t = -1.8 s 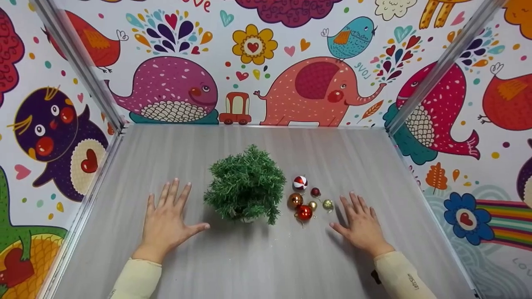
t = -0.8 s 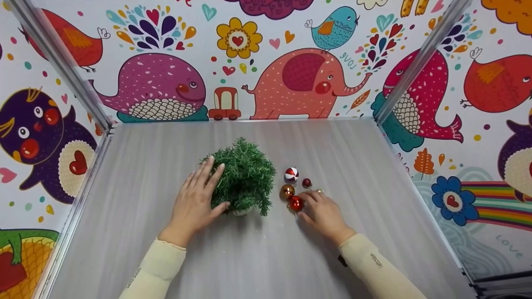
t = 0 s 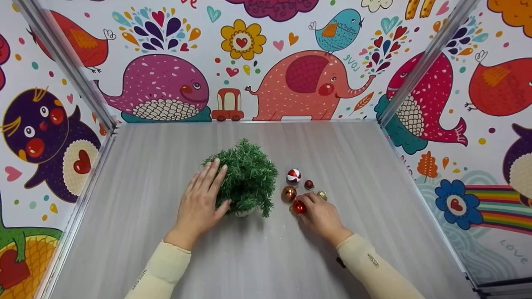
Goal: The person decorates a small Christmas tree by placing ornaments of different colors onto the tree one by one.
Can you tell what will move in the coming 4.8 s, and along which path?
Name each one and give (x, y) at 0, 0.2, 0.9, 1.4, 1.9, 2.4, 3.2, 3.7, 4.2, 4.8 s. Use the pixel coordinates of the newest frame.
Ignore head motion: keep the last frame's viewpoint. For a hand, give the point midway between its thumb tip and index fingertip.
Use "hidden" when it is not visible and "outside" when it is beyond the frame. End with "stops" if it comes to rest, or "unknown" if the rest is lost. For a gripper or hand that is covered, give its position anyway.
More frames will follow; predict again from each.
large shiny red ball ornament: (298, 207) (301, 206) (292, 206) (280, 204) (271, 208) (266, 217) (251, 223) (254, 219) (254, 215) (251, 219)
left hand: (227, 188) (228, 188) (232, 193) (239, 199) (251, 211) (247, 212) (250, 212) (245, 207) (242, 204) (241, 210)
right hand: (298, 211) (298, 210) (292, 210) (279, 208) (271, 212) (266, 220) (254, 216) (259, 208) (257, 205) (256, 212)

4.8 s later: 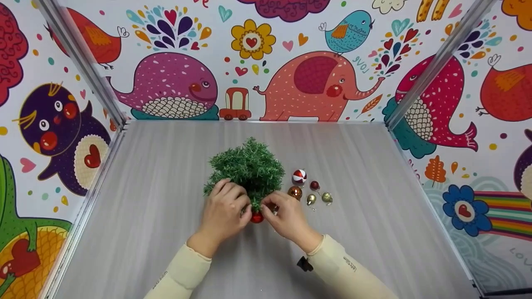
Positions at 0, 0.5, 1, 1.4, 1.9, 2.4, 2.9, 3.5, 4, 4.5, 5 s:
large shiny red ball ornament: (257, 217) (258, 215) (258, 215) (258, 215) (257, 214) (248, 217) (238, 218) (230, 216) stops
small shiny gold ball ornament: (312, 199) (312, 199) (312, 199) (312, 199) (311, 199) (309, 200) (309, 200) (309, 200) (309, 200) (314, 197) (298, 197)
left hand: (247, 208) (250, 195) (249, 189) (249, 188) (248, 189) (242, 191) (232, 190) (225, 189) (224, 190) (226, 191) (235, 197)
right hand: (262, 210) (274, 208) (307, 204) (314, 202) (310, 202) (309, 202) (309, 202) (309, 203) (310, 203) (311, 201) (298, 201)

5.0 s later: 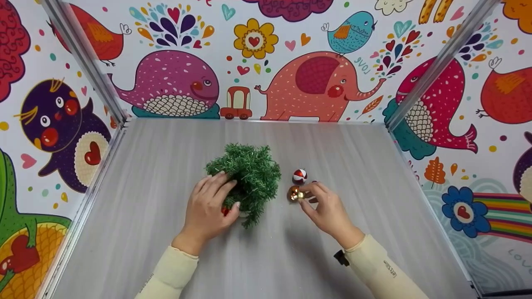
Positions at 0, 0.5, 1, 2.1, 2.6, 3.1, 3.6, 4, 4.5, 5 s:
small shiny gold ball ornament: (300, 196) (277, 198) (271, 201) (261, 215) (260, 214) (263, 213) (266, 207) stops
left hand: (236, 195) (254, 207) (262, 206) (257, 202) (257, 203) (257, 200) (253, 194) (252, 196) stops
right hand: (299, 200) (277, 204) (271, 206) (265, 210) (264, 207) (264, 205) (268, 196) (267, 201) (268, 198) (274, 198)

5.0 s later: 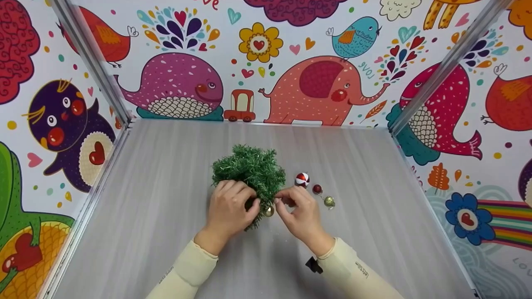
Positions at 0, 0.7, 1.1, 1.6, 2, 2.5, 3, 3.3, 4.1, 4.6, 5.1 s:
small shiny gold ball ornament: (269, 211) (269, 211) (269, 211) (269, 211) (269, 211) (269, 211) (268, 211) (260, 214) (245, 217) (238, 217) (235, 217)
left hand: (255, 201) (268, 195) (267, 196) (267, 197) (265, 200) (264, 202) (264, 202) (258, 202) (243, 202) (238, 202) (236, 200)
right hand: (277, 201) (284, 204) (292, 207) (324, 203) (331, 203) stops

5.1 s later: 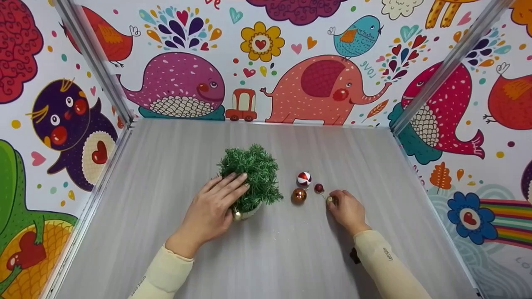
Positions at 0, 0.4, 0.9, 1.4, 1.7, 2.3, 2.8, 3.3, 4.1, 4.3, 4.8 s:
glittery gold ball ornament: (330, 199) (330, 199) (331, 200) (324, 196) (308, 194) (287, 198) (277, 199) (270, 201) (270, 205) (267, 208) (256, 216)
left hand: (238, 199) (236, 199) (236, 199) (236, 200) (236, 200) (243, 202) (249, 203) (257, 210) (250, 212) stops
right hand: (330, 203) (330, 203) (330, 203) (321, 199) (308, 198) (287, 201) (278, 202) (272, 205) (271, 207) (267, 211) (264, 213)

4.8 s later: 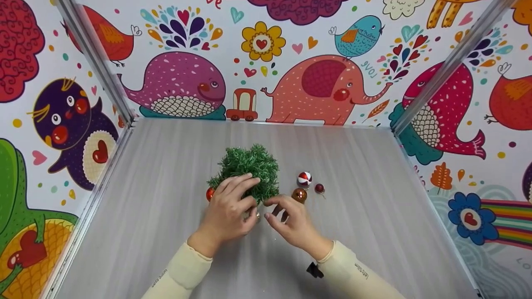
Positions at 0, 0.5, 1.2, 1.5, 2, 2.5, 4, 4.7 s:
right hand: (265, 212) (258, 214) (258, 214) (260, 212) (261, 211) (261, 209) (260, 206) (259, 203)

